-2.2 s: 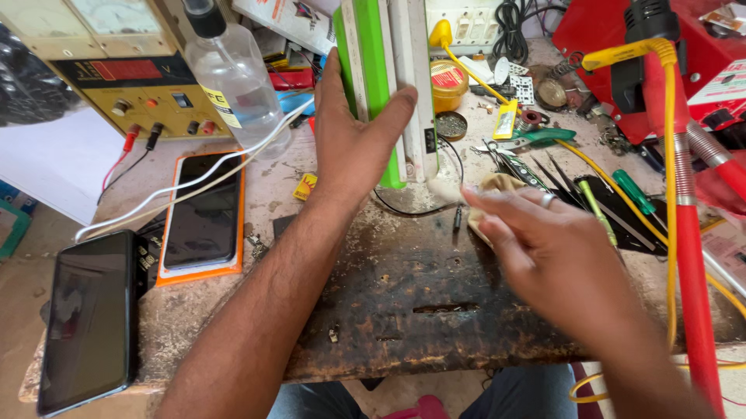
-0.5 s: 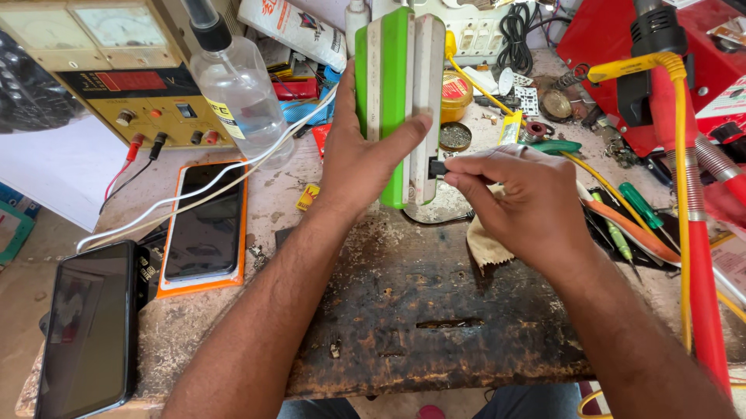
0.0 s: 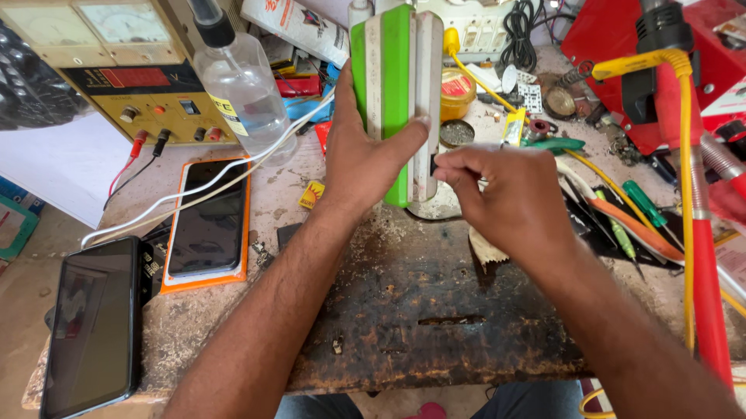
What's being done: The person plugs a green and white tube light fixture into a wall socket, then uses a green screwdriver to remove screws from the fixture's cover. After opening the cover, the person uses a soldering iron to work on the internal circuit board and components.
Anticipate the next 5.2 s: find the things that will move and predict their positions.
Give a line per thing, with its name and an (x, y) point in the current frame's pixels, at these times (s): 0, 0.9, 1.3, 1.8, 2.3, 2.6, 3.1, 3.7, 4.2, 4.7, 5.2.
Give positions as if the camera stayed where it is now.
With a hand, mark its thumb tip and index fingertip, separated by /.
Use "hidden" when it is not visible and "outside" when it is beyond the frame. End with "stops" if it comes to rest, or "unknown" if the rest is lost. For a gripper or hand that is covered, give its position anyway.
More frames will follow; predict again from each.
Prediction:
green and white light fixture: (396, 105) (356, 94) (367, 95) (368, 89) (372, 94) (368, 88) (368, 98) (375, 100) (383, 103) (373, 104) (374, 104)
black power cord: (437, 218) (457, 160) (480, 162) (456, 82) (491, 50) (475, 57) (492, 66) (515, 67) (519, 97) (507, 79) (514, 79)
white charger with cables: hidden outside outside outside (415, 3) hidden hidden hidden hidden hidden hidden
left hand: (420, 123)/(352, 56) (347, 80)/(358, 84) (358, 80)/(371, 77) (357, 75)/(372, 78) (361, 78)/(377, 74) (354, 79)/(369, 73) (332, 70)/(366, 71) (347, 69)/(367, 65) (360, 81)/(358, 48) (350, 77)/(361, 64) (348, 75)/(365, 65)
right hand: (441, 173)/(440, 160) (428, 259)/(425, 233) (486, 251)/(482, 246) (473, 83)/(478, 79) outside/(417, 12) (394, 72)/(402, 85) outside/(407, 11) outside outside outside/(419, 7) outside/(419, 9)

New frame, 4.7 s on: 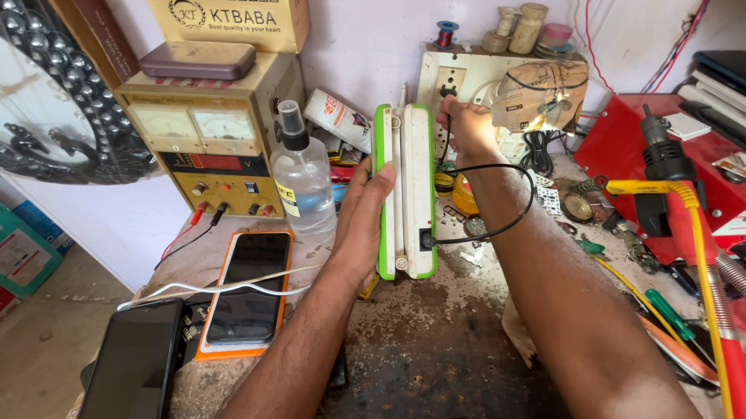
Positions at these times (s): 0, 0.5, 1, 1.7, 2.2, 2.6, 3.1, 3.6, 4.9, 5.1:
black power cord: (527, 180) (534, 182) (532, 172) (531, 174) (535, 177) (524, 179) (527, 182) (533, 173) (525, 193) (557, 206)
left hand: (388, 168)/(396, 156) (387, 167)/(399, 157) (387, 166)/(399, 157) (387, 165)/(398, 157) (386, 166)/(391, 153) (384, 166)/(391, 154) (384, 165)/(393, 155) (386, 164)/(394, 154) (392, 169)/(387, 140) (408, 176)/(368, 159)
right hand: (447, 96)/(445, 110) (448, 98)/(445, 111) (451, 89)/(447, 101) (460, 136)/(462, 137) (455, 97)/(448, 110) (446, 96)/(440, 107) (449, 101)/(442, 111) (450, 88)/(444, 100) (448, 89)/(442, 102) (448, 128)/(446, 141)

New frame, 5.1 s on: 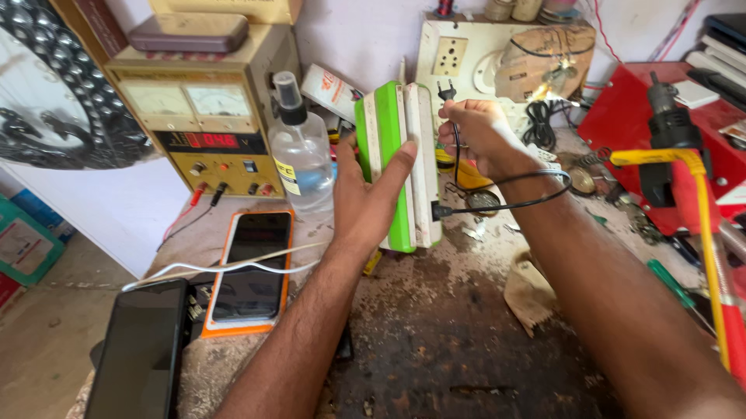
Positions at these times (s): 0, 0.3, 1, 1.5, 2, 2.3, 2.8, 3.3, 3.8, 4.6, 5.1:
green and white light fixture: (399, 166) (399, 166) (411, 197) (415, 185) (462, 209) (445, 318) (456, 303) (463, 302) (454, 301) stops
black power cord: (559, 180) (541, 238) (494, 384) (531, 223) stops
green screwdriver: (674, 289) (674, 289) (674, 289) (674, 289) (674, 289) (674, 289) (674, 289) (639, 253) (609, 220) (539, 222) (533, 227)
left hand: (408, 152)/(367, 137) (433, 161)/(363, 126) (433, 194)/(388, 167) (401, 160)/(424, 175) (423, 166)/(464, 171) (414, 174)/(416, 149) outside (482, 338)/(465, 246) (519, 365)/(523, 272) (511, 362)/(474, 276) (520, 372)/(481, 276)
right hand: (448, 104)/(446, 118) (463, 202)/(467, 191) (431, 271)/(435, 251) (547, 217)/(534, 179) (457, 298)/(487, 223) (489, 388)/(486, 302) (615, 307)/(616, 287) (613, 271)/(628, 267) (613, 218)/(625, 195) (518, 235)/(553, 196) (546, 238)/(544, 198)

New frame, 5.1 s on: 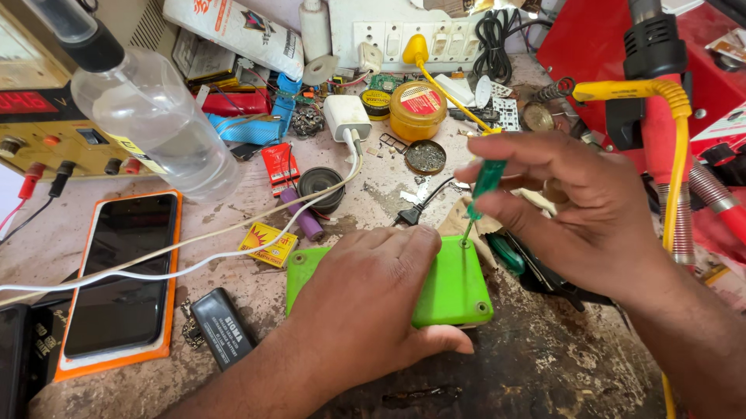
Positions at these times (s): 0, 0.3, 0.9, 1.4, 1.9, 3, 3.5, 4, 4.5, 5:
green and white light fixture: (390, 283) (389, 277) (391, 281) (390, 285) (384, 301) (384, 270) (383, 268) (387, 271) (384, 270) (385, 277)
green screwdriver: (485, 189) (533, 164) (521, 157) (542, 165) (558, 200) (510, 250) (506, 245) (519, 244) (510, 254) (510, 257)
left hand: (472, 355)/(428, 250) (464, 296)/(428, 244) (455, 239)/(442, 238) (474, 347)/(434, 235) (458, 361)/(446, 252) (458, 333)/(426, 231) (453, 334)/(429, 227) (450, 301)/(430, 223) (434, 262)/(453, 236) (482, 276)/(506, 257)
right hand: (500, 199)/(497, 152) (529, 166)/(569, 100) (546, 144)/(560, 99) (537, 169)/(587, 101) (562, 211)/(612, 141) (517, 279)/(522, 211) (530, 250)/(510, 211) (532, 247)/(544, 201) (534, 234)/(544, 205) (515, 242)/(535, 196)

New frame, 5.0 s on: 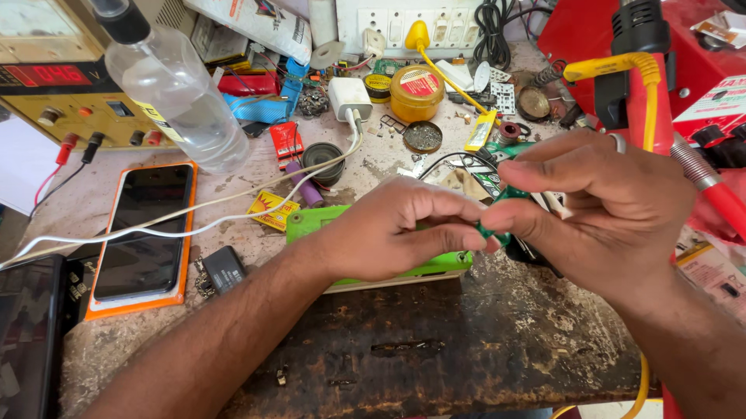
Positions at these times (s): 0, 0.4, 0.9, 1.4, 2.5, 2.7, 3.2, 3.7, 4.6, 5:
green and white light fixture: (380, 246) (379, 243) (382, 242) (382, 243) (382, 243) (380, 244) (382, 243) (387, 241) (397, 238) (393, 232)
green screwdriver: (495, 227) (496, 219) (493, 226) (489, 233) (510, 215) (501, 228) (502, 224) hidden hidden (562, 186)
left hand: (471, 247)/(495, 231) (482, 247)/(476, 242) (478, 245)/(478, 239) (485, 251)/(480, 239) (485, 249)/(487, 241) (487, 253)/(483, 245) (490, 255)/(483, 245) (488, 244)/(489, 233) (488, 248)/(487, 230) (457, 301)/(450, 189)
right hand: (501, 213)/(520, 170) (515, 187)/(516, 167) (586, 137)/(542, 215) (573, 165)/(521, 213) (510, 219)/(526, 169) (525, 214)/(538, 176) (509, 209)/(503, 184) (489, 231)/(531, 227) (514, 239)/(477, 204) (532, 206)/(580, 132)

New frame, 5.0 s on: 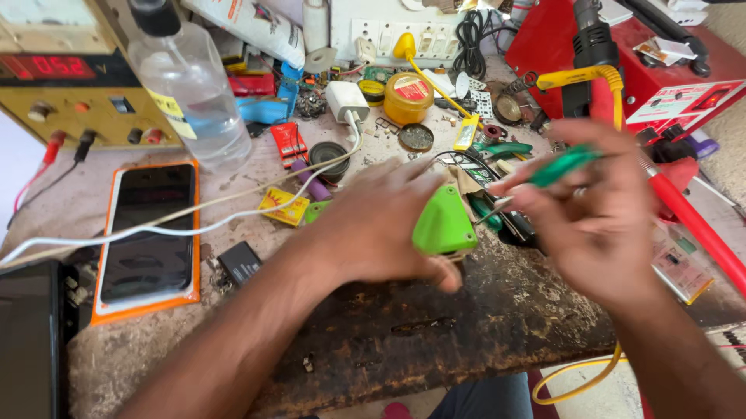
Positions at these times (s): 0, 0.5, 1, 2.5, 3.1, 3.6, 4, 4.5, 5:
green and white light fixture: (393, 227) (408, 219) (408, 206) (438, 269) (437, 259) (433, 252) (433, 256) (435, 248) (427, 247)
green screwdriver: (545, 177) (613, 211) (610, 223) (522, 223) (536, 256) (543, 234) (550, 225) (515, 192) (462, 158)
left hand: (456, 287)/(444, 185) (406, 277)/(410, 178) (401, 267)/(403, 163) (416, 311)/(437, 220) (419, 285)/(440, 209) (363, 298)/(410, 176) (373, 298)/(383, 180) (397, 287)/(378, 175) (386, 279)/(347, 202)
right hand: (519, 196)/(559, 131) (595, 211)/(682, 191) (583, 224)/(684, 204) (514, 234)/(583, 197) (529, 272)/(597, 224) (535, 244)/(593, 201) (548, 232)/(599, 184) (498, 204)/(548, 157) (451, 161)/(480, 110)

